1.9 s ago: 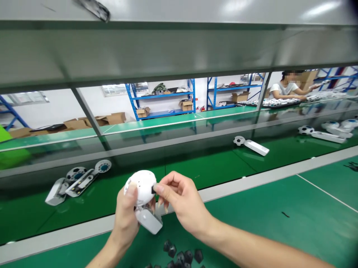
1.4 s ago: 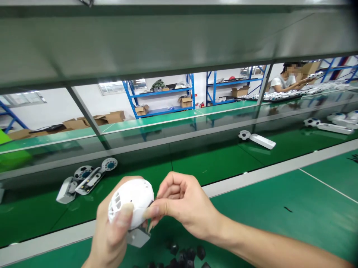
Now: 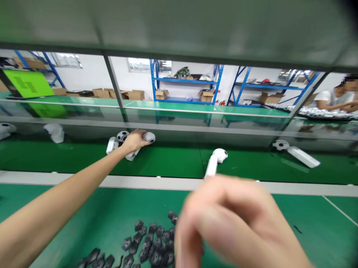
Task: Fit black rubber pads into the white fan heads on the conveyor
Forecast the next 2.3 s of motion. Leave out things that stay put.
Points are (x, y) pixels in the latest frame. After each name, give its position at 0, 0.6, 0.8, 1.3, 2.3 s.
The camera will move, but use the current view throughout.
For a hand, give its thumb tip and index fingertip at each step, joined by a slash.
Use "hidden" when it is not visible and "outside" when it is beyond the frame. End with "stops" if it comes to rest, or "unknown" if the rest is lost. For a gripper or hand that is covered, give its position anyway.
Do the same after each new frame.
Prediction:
white handheld fan: (141, 144) (149, 147) (152, 149) (155, 169) (160, 177)
left hand: (150, 143)/(147, 135) (160, 142)/(152, 135) (164, 144)/(154, 134) (172, 162)/(159, 153) (162, 155)/(162, 158)
right hand: (184, 205)/(167, 233) (180, 221)/(185, 224) (181, 216)/(176, 220) (193, 199)/(184, 206) (161, 175)/(170, 175)

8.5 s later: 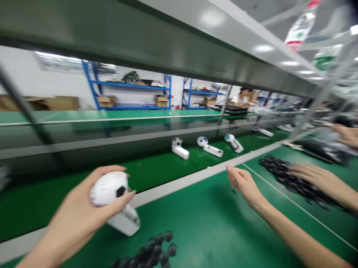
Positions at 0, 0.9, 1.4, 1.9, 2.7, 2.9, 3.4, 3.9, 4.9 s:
white handheld fan: hidden (155, 161) (169, 154) (210, 150) stops
white fan with black patches: hidden outside (34, 181) stops
white handheld fan: hidden outside outside outside (51, 187) (86, 204) (84, 207) (92, 208) (97, 213)
black rubber pad: hidden hidden hidden hidden hidden (136, 251) (123, 225) (128, 192) (112, 210)
right hand: (223, 163)/(235, 181) (169, 171)/(166, 159) (171, 163)/(170, 160) (135, 223)/(150, 224) (132, 267)/(133, 266) outside/(135, 265) (115, 236)/(118, 228) (123, 192)/(124, 193) (118, 209)/(112, 212)

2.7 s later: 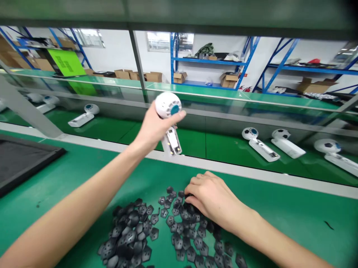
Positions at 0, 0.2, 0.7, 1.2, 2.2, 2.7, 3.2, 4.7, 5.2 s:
white handheld fan: (169, 121) (182, 142) (183, 143) (194, 145) (201, 150) (207, 151) (235, 129) (263, 142) (263, 142)
white handheld fan: (84, 115) (84, 115) (84, 115) (84, 115) (84, 115) (84, 115) hidden (168, 117) (188, 132)
black rubber pad: hidden (192, 191) (199, 169) (205, 148) (195, 154) hidden hidden hidden hidden
black rubber pad: hidden hidden hidden hidden hidden hidden hidden (205, 196) (209, 184)
left hand: (184, 112)/(172, 108) (196, 131)/(187, 125) (196, 141)/(184, 130) (193, 134)/(187, 133) (201, 158)/(187, 141) (197, 153)/(188, 141) (172, 117)/(169, 118) (175, 113)/(166, 109) (184, 108)/(179, 118)
right hand: (188, 198)/(188, 198) (187, 198)/(191, 199) (197, 172)/(194, 169) (204, 146)/(201, 148) (200, 156)/(194, 156) (189, 186)/(188, 135) (222, 145)/(223, 140) (209, 198)/(206, 198) (211, 183)/(202, 178)

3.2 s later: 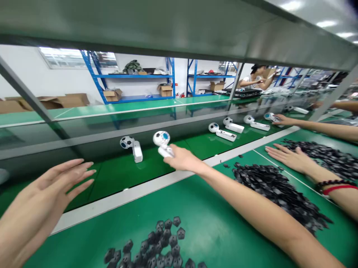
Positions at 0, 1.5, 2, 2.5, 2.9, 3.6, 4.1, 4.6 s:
white handheld fan: (163, 144) (212, 146) stops
white handheld fan: hidden (31, 183) (56, 207) (94, 205) (104, 201) (114, 197) (118, 197) (119, 197)
black rubber pad: hidden (163, 227) (156, 216) (132, 197) (124, 193) (121, 194) (122, 198) (118, 199)
left hand: (82, 162)/(84, 161) (84, 156)/(69, 154) (75, 154)/(87, 162) (115, 175)/(101, 175) (109, 179)/(115, 175) (115, 183)/(115, 170) (135, 191)/(117, 174) (134, 192)/(115, 176)
right hand: (164, 161)/(166, 153) (168, 226)/(164, 228) (157, 214)/(146, 215) (133, 200)/(123, 196) (123, 195)/(120, 197) (108, 207)/(125, 200) (123, 197)/(125, 197) (125, 199)/(117, 200)

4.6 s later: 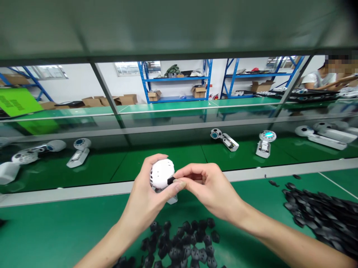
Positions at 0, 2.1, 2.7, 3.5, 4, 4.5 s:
white handheld fan: (163, 179) (220, 144) stops
white handheld fan: (79, 152) (126, 149) (145, 185) (154, 195) (153, 200) (150, 207)
black rubber pad: hidden hidden hidden (163, 189) (165, 199) (168, 205)
left hand: (181, 178)/(165, 161) (129, 139)/(133, 141) (165, 163)/(160, 160) (149, 178)/(158, 178) (156, 184)/(163, 189) (159, 194)/(166, 197)
right hand: (176, 182)/(170, 180) (176, 215)/(172, 218) (178, 221)/(177, 229) (158, 187)/(167, 191) (150, 209)/(170, 204) (152, 215)/(173, 196)

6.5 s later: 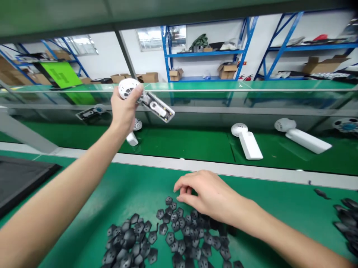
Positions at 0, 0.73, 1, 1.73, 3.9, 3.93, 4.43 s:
white handheld fan: (143, 100) (155, 143) (154, 149) (163, 155) (260, 130) stops
black rubber pad: hidden hidden (172, 169) (173, 157) hidden hidden hidden
left hand: (144, 89)/(133, 90) (166, 131)/(159, 126) (166, 130)/(161, 126) (178, 145)/(167, 137) (197, 137)/(195, 133) (190, 133)/(188, 130) unknown
right hand: (180, 197)/(175, 196) (169, 201)/(172, 207) (168, 162)/(167, 170) (167, 151)/(172, 155) unknown

